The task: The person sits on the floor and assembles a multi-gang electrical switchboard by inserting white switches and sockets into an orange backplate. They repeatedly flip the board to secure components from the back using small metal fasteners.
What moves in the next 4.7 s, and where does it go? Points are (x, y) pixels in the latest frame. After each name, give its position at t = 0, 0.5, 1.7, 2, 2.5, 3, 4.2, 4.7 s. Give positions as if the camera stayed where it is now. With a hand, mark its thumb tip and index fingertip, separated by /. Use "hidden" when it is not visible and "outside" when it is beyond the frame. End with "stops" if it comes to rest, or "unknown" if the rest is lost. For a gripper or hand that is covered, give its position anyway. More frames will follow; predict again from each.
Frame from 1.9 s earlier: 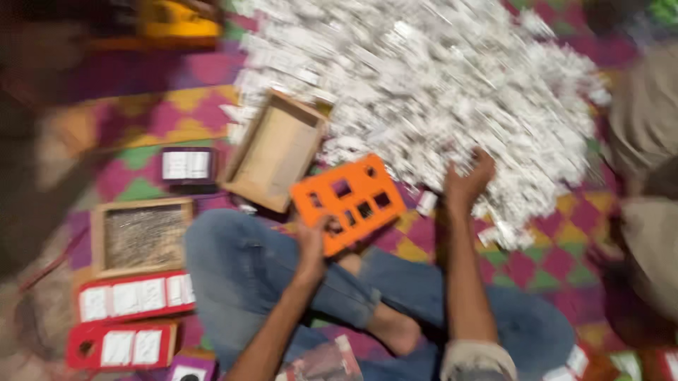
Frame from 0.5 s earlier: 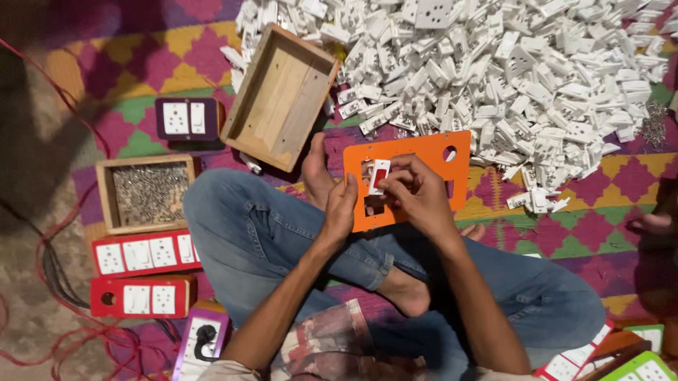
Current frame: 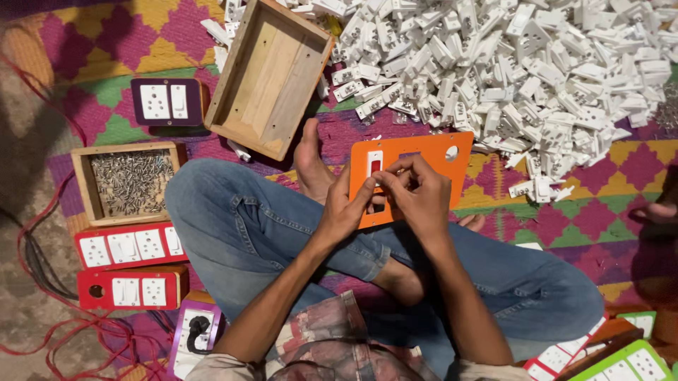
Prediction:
orange switchboard plate: (411, 178) (376, 149) (400, 168) (401, 168) (420, 188) (419, 192) (431, 181) (429, 194)
white and red indicator module: (374, 169) (323, 149) (349, 160) (349, 161) (373, 175) (382, 184) (377, 150) (370, 173)
left hand: (372, 179)/(373, 162) (320, 156)/(311, 140) (346, 171)/(338, 141) (345, 172)/(339, 143) (367, 184)/(368, 164) (378, 193)/(374, 166) (382, 221)/(386, 161) (392, 232)/(385, 177)
right hand: (381, 174)/(392, 172) (512, 153)/(516, 156) (397, 168)/(396, 158) (446, 157)/(445, 149) (446, 185)/(446, 181) (390, 184)/(396, 176) (485, 165)/(478, 163) (482, 176)/(474, 173)

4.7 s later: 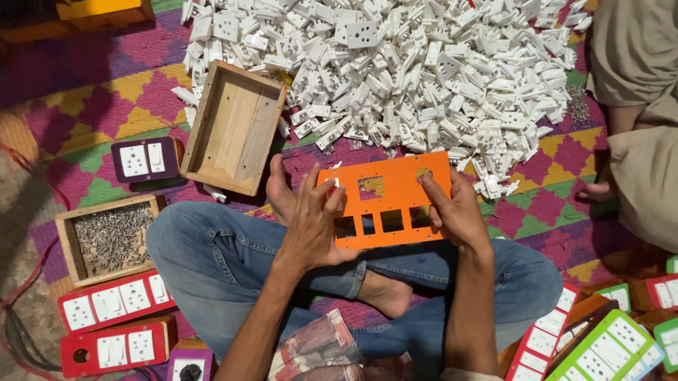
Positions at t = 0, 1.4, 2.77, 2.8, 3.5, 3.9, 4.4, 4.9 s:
orange switchboard plate: (386, 200) (261, 147) (300, 150) (300, 150) (289, 148) stops
white and red indicator module: (332, 190) (311, 190) (335, 200) stops
left hand: (361, 241)/(342, 189) (252, 215)/(282, 166) (270, 216)/(308, 204) (269, 215)/(311, 198) (256, 208)/(286, 161) (256, 213)/(285, 165) (262, 213)/(282, 160) (256, 211)/(283, 161)
right hand: (426, 178)/(421, 177) (362, 191)/(367, 187) (352, 199)/(350, 188) stops

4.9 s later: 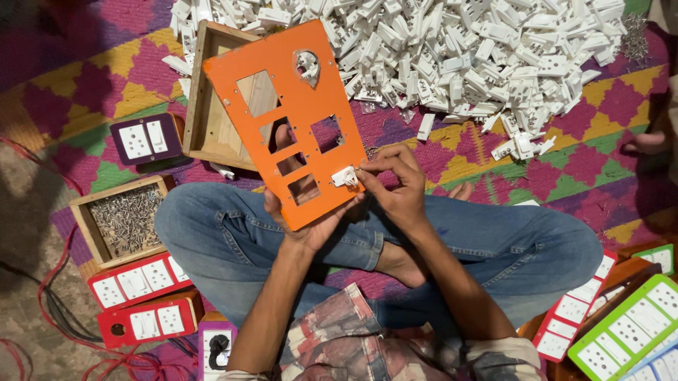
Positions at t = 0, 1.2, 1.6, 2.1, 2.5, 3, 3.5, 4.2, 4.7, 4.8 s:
orange switchboard plate: (290, 123) (336, 128) (349, 132) (349, 124) (354, 124) (338, 127) stops
white and red indicator module: (344, 178) (354, 175) (360, 172) (357, 164) (360, 170) (357, 168) (357, 167) (353, 171) stops
left hand: (260, 194)/(286, 135) (321, 211)/(327, 158) (333, 195)/(341, 152) (337, 175)/(337, 140) (340, 182)/(343, 148) (325, 180)/(337, 143) (318, 181)/(339, 148) (318, 181)/(334, 147) (323, 182)/(337, 150) (324, 180)/(337, 148)
right hand: (360, 174)/(365, 165) (364, 167)/(369, 165) (371, 156)/(375, 162) (367, 145)/(369, 150) (371, 144)/(375, 144) (372, 156)/(371, 147) (368, 167)/(370, 158) (366, 172)/(368, 164) (370, 172)/(371, 160) (371, 168)/(370, 158)

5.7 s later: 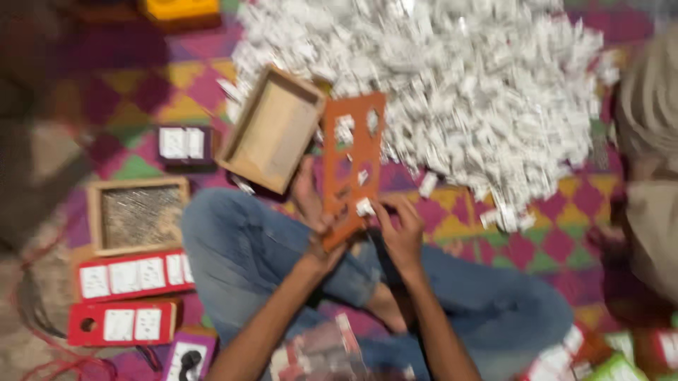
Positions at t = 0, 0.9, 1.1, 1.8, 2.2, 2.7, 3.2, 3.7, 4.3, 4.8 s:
orange switchboard plate: (353, 167) (353, 162) (362, 163) (334, 156) (324, 157) (326, 159) (323, 158) (324, 158) (407, 157) (370, 165)
white and red indicator module: (364, 207) (366, 207) (367, 208) (360, 203) (359, 205) (362, 207) (359, 207) (360, 206) (368, 201) (348, 213)
left hand: (327, 221)/(348, 197) (330, 228)/(349, 185) (335, 231)/(346, 187) (306, 211)/(340, 187) (290, 206)/(343, 187) (289, 207)/(346, 190) (288, 209)/(346, 189) (295, 214)/(343, 189) (375, 218)/(339, 181) (351, 214)/(355, 195)
right hand: (376, 205)/(380, 202) (378, 206)/(382, 200) (378, 205)/(382, 202) (369, 217)/(371, 192) (373, 225)/(376, 204) (377, 221)/(381, 207) (375, 221)/(377, 204) (372, 217)/(381, 197) (419, 200)/(405, 187) (402, 197)/(392, 212)

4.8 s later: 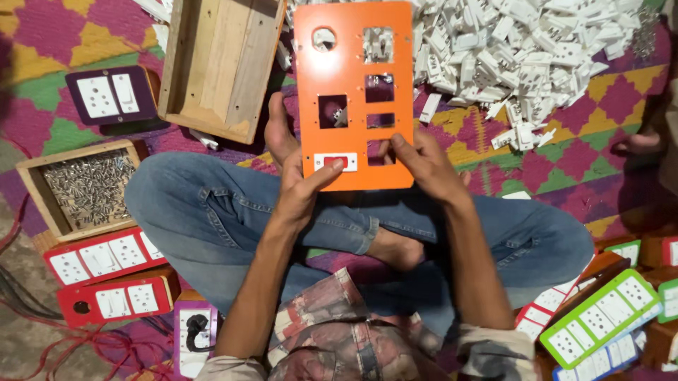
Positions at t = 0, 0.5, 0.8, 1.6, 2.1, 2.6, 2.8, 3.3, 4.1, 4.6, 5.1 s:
orange switchboard plate: (355, 97) (273, 73) (277, 72) (317, 79) (316, 80) (329, 79) (352, 93) (375, 192) (384, 198) (315, 158) (327, 190)
white and red indicator module: (335, 162) (305, 141) (311, 143) (336, 152) (335, 153) (345, 155) (373, 157) (421, 222) (407, 212) (301, 122) (313, 145)
left hand: (337, 165)/(340, 139) (307, 144)/(297, 126) (313, 145)/(307, 129) (339, 155)/(333, 131) (340, 157)/(329, 128) (346, 158)/(336, 137) (362, 181)/(317, 135) (379, 242)/(422, 224) (396, 251)/(425, 219) (286, 162)/(275, 113) (282, 166)/(309, 135)
right hand: (399, 135)/(387, 152) (380, 137)/(386, 127) (381, 132)/(389, 124) (378, 150)/(380, 141) (354, 155)/(358, 146) (390, 128)/(391, 112) (428, 111)/(412, 109) (425, 146)/(410, 140) (423, 126)/(387, 142) (391, 128)/(391, 123) (372, 139)/(373, 134)

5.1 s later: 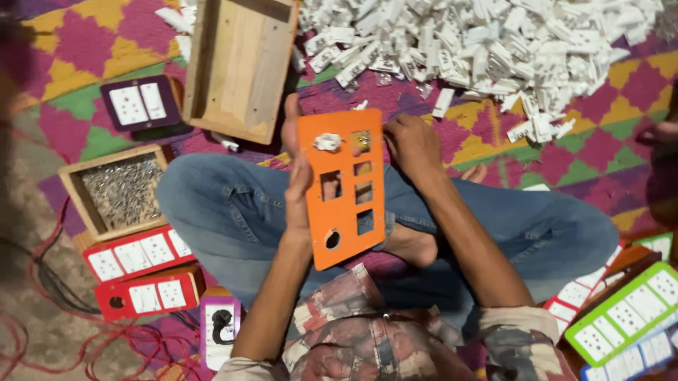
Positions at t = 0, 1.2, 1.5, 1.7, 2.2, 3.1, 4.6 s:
orange switchboard plate: (342, 186) (345, 190) (345, 188) (347, 190) (351, 191) (353, 191) (354, 198)
white and red indicator module: (327, 143) (326, 144) (328, 143) (330, 143) (338, 148) (342, 149) (353, 154)
left hand: (299, 163)/(324, 133) (300, 145)/(329, 122) (299, 137)/(342, 122) (304, 154)/(328, 132) (319, 158)/(327, 140) (325, 160)/(328, 150) (336, 165)/(338, 155)
right hand: (386, 136)/(387, 131) (384, 141)/(383, 135) (385, 135)/(389, 130) (390, 126)/(395, 123) (361, 152)/(361, 141) (357, 152)/(359, 142) (364, 143)/(374, 121)

